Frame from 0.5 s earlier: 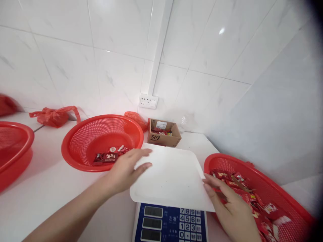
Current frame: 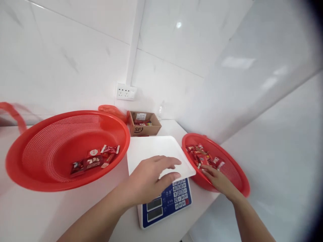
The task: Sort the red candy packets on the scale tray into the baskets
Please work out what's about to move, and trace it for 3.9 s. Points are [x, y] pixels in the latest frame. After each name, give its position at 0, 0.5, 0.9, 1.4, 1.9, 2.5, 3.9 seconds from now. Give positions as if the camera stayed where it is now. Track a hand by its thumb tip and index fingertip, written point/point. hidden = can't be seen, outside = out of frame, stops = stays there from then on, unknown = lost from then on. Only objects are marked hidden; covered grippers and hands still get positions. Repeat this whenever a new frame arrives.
left hand: [177, 173]/[181, 164] [165, 160]/[167, 158] [172, 152]/[168, 151] [170, 150]/[167, 151] [171, 151]/[168, 151] [176, 156]/[175, 155] [170, 154]/[168, 152]
right hand: [204, 169]/[199, 167] [193, 165]/[192, 163] [194, 146]/[194, 143] [187, 150]/[186, 148] unknown

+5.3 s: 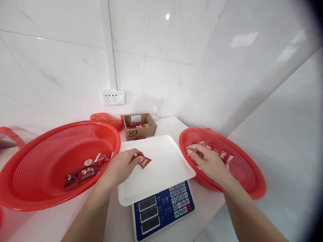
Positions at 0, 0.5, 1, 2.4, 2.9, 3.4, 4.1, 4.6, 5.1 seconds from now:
large red LOVE packet: hidden hidden hidden [158, 161] [163, 161] [160, 159] [159, 170] [158, 163] [161, 161]
left hand: [141, 154]/[141, 158] [141, 154]/[140, 147] [143, 154]/[143, 148] [159, 161]/[154, 148] [159, 161]/[158, 159] [154, 157]/[153, 162] [156, 159]/[153, 168] [159, 161]/[161, 171] [160, 160]/[157, 163]

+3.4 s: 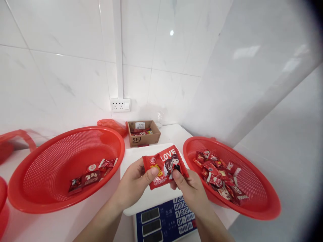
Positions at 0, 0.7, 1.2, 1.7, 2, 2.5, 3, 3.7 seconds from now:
large red LOVE packet: [165, 167] [163, 178] [163, 171] [165, 170] [162, 175] [164, 177] [168, 169] [162, 165]
left hand: [159, 165]/[157, 170] [161, 167]/[157, 177] [164, 170]/[165, 179] [165, 169]/[161, 171] [161, 167]/[157, 172] [155, 161]/[153, 176] [168, 174]/[172, 171] [166, 169]/[167, 172]
right hand: [172, 169]/[172, 189] [167, 167]/[166, 176] [168, 168]/[159, 167] [167, 168]/[163, 172] [163, 171]/[158, 172] [171, 164]/[166, 170] [181, 155]/[172, 159] [164, 167]/[164, 178]

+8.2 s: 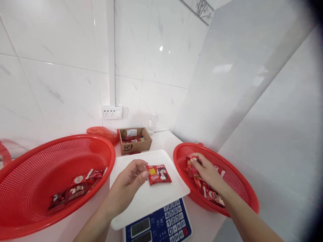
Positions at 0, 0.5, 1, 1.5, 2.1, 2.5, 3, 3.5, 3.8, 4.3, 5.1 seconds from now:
dark red packet with white label: hidden [146, 186] [124, 172] [137, 183] [141, 190] stops
small pink and gold packet: [192, 160] [148, 165] [123, 156] [136, 167] [133, 162] [136, 168] [141, 172] [148, 177] [148, 179] [149, 179] [148, 187]
small red candy packet: [192, 169] [154, 163] [170, 160] [159, 184] [160, 181] [158, 182] [163, 180] [161, 179] [155, 179] [156, 180] [156, 190]
left hand: [147, 170]/[148, 167] [149, 168]/[154, 162] [128, 154]/[128, 151] [142, 165]/[143, 162] [136, 162]/[137, 160] [138, 168]/[136, 161] [140, 174]/[147, 166] [143, 195]/[148, 190] [135, 193]/[141, 193] [137, 192]/[143, 193] [142, 192]/[150, 189]
right hand: [190, 159]/[188, 158] [152, 163]/[146, 160] [168, 159]/[165, 158] [152, 182]/[150, 178] [154, 181]/[153, 176] [153, 184]/[151, 178] [158, 179]/[156, 173] [157, 178]/[154, 174] [151, 180]/[149, 178] [153, 180]/[150, 177] [152, 193]/[145, 178]

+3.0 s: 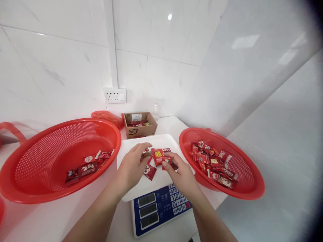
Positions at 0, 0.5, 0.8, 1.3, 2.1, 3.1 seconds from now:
small pink and gold packet: [147, 154] [153, 158] [153, 160] [155, 160] [153, 167] [156, 166]
small red candy packet: [168, 161] [166, 161] [160, 161] [162, 161] [161, 170] [169, 164]
left hand: [146, 155]/[153, 148] [149, 174]/[154, 170] [141, 172]/[147, 172] [143, 171]/[148, 172] [148, 172]/[155, 169] [149, 159]/[149, 161]
right hand: [163, 160]/[161, 155] [162, 160]/[160, 156] [156, 161]/[155, 160] [158, 161]/[155, 159] [157, 173]/[150, 159] [164, 166]/[162, 157]

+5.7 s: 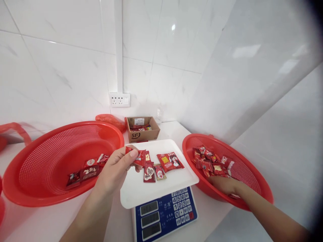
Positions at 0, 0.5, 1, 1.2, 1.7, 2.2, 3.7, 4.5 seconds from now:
small red candy packet: [137, 157] [138, 156] [140, 157] [140, 157] [141, 153] [142, 154] [169, 178] [167, 170]
small dark candy packet: hidden hidden hidden hidden [203, 162] [175, 164] [178, 186] [183, 170]
left hand: [141, 148]/[141, 166] [143, 149]/[141, 165] [143, 150]/[142, 165] [143, 150]/[143, 164] [147, 148]/[147, 151] [146, 149]/[147, 149] [171, 183]/[178, 187] [152, 161]/[156, 160]

